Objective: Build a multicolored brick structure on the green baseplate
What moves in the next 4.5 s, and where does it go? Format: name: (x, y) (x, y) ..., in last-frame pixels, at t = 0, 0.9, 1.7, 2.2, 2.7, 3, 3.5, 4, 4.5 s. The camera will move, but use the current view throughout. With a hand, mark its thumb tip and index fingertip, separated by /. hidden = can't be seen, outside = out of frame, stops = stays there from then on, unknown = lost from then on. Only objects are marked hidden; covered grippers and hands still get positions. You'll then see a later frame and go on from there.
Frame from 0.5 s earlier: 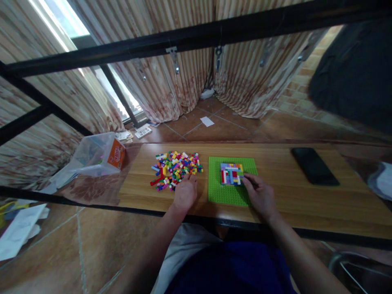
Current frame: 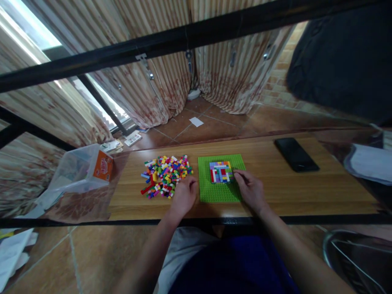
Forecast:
left hand: (194, 183)/(198, 185) (217, 173)/(218, 177) (217, 171)/(215, 173) (215, 172)/(215, 172) (215, 172)/(215, 172) (214, 171)/(215, 172) (184, 177)/(188, 173) (191, 173)/(194, 174) (210, 176)/(213, 177)

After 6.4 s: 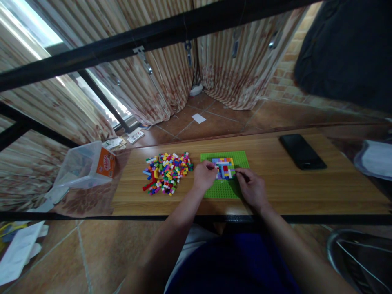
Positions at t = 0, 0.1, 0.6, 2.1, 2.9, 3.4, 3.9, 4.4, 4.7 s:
small dark green brick: hidden hidden hidden hidden (196, 181) (206, 191) (214, 199) (237, 177) (234, 175)
left hand: (214, 170)/(216, 169) (215, 170)/(216, 169) (217, 168)/(217, 168) (179, 173)/(180, 168) (192, 184)/(196, 179) (210, 195)/(209, 192) (210, 199)/(208, 197) (195, 190)/(197, 189) (195, 190)/(197, 188)
right hand: (238, 174)/(233, 172) (238, 174)/(233, 172) (238, 174)/(233, 172) (237, 175)/(235, 173) (232, 176)/(229, 173) (207, 194)/(206, 192) (218, 203)/(216, 198) (239, 179)/(237, 178) (236, 176)/(234, 175)

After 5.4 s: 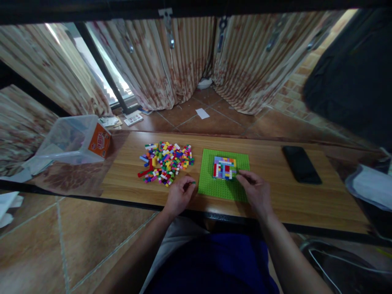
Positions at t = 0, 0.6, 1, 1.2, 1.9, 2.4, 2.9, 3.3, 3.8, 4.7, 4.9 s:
small lime green brick: hidden hidden hidden hidden (198, 186) (231, 185) (239, 183) (236, 177) (233, 177) (233, 176) hidden
right hand: (238, 175)/(237, 172) (233, 172)/(235, 170) (240, 172)/(238, 171) (217, 183)/(213, 180) (201, 187)/(198, 185) (232, 187)/(229, 186) (241, 184)/(238, 185) (238, 179)/(234, 179) (234, 177)/(231, 179) stops

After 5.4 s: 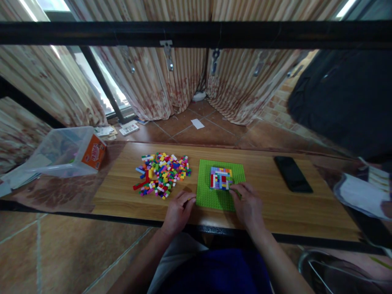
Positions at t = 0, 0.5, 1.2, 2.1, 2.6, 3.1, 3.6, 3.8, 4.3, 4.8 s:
small white brick: hidden hidden hidden hidden (201, 198) (237, 195) (232, 188) stops
left hand: (195, 199)/(198, 199) (195, 199)/(199, 199) (195, 200)/(200, 197) (192, 202)/(195, 191) (193, 200)/(198, 197) stops
right hand: (233, 189)/(229, 189) (233, 190)/(230, 186) (230, 184)/(231, 183) (196, 200)/(190, 201) (203, 200)/(197, 197) (237, 196)/(235, 194) (233, 190)/(231, 189) stops

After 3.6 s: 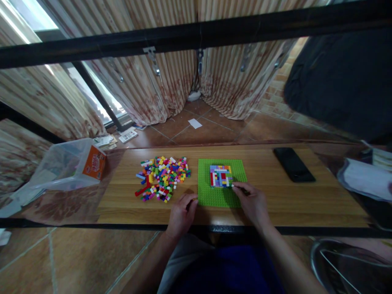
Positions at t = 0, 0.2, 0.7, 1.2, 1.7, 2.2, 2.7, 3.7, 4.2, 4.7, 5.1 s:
left hand: (196, 201)/(200, 199) (197, 201)/(200, 199) (197, 201)/(200, 199) (197, 201)/(200, 199) (200, 195)/(201, 198) (220, 180)/(221, 182) (219, 179)/(220, 181) (215, 180)/(218, 179) (169, 171)/(172, 166) (152, 173)/(155, 170) (157, 175)/(158, 174)
right hand: (234, 187)/(231, 186) (234, 186)/(232, 185) (234, 186)/(233, 186) (235, 188)/(232, 187) (249, 188)/(245, 186) (250, 190)/(245, 187) (250, 191)/(245, 188) (250, 192)/(245, 189) (250, 194)/(247, 190) unknown

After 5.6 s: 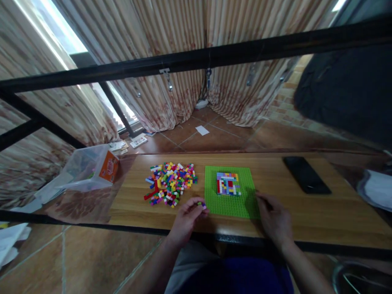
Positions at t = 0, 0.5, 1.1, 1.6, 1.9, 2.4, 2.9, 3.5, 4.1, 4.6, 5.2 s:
small magenta brick: (203, 207) (217, 213) (219, 218) (222, 213) (227, 188) hidden hidden hidden hidden hidden hidden
small bunch of green, purple and pink bricks: (202, 205) (215, 211) (215, 214) (217, 214) (204, 207) (206, 209) stops
left hand: (204, 205)/(203, 201) (215, 214)/(215, 206) (218, 218)/(217, 209) (219, 216)/(216, 209) (207, 209)/(205, 204) (208, 210)/(207, 205) stops
right hand: (258, 198)/(254, 196) (224, 216)/(220, 210) (222, 221)/(217, 218) (226, 217)/(221, 212) (230, 191)/(226, 189) (225, 187)/(223, 187) (225, 186)/(223, 188) (226, 184)/(225, 186) (225, 183)/(225, 187) (225, 183)/(225, 187) (210, 212)/(209, 212)

